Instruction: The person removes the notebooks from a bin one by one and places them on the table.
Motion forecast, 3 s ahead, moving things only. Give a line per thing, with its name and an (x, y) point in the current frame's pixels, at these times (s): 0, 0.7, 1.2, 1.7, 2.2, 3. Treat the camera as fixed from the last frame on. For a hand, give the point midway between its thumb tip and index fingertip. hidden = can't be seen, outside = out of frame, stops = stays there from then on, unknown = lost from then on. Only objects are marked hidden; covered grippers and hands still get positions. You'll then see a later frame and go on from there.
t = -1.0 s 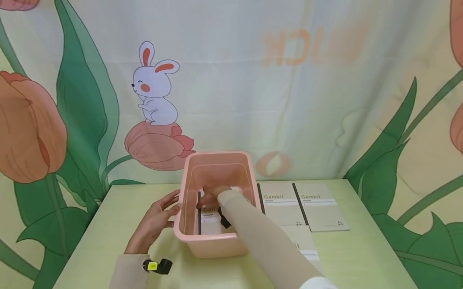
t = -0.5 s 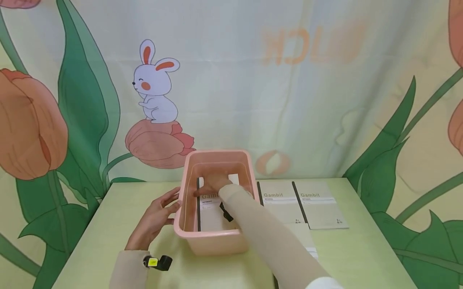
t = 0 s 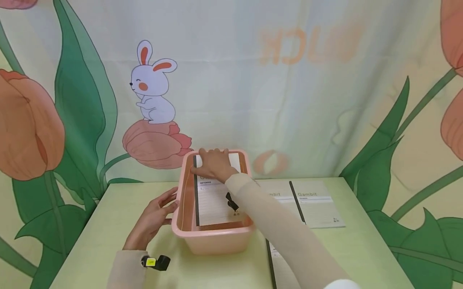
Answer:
white notebook with black spine: (219, 190) (224, 159) (260, 154) (317, 186) (339, 230) (338, 251)
right hand: (195, 160) (199, 132) (233, 128) (285, 158) (300, 194) (295, 214)

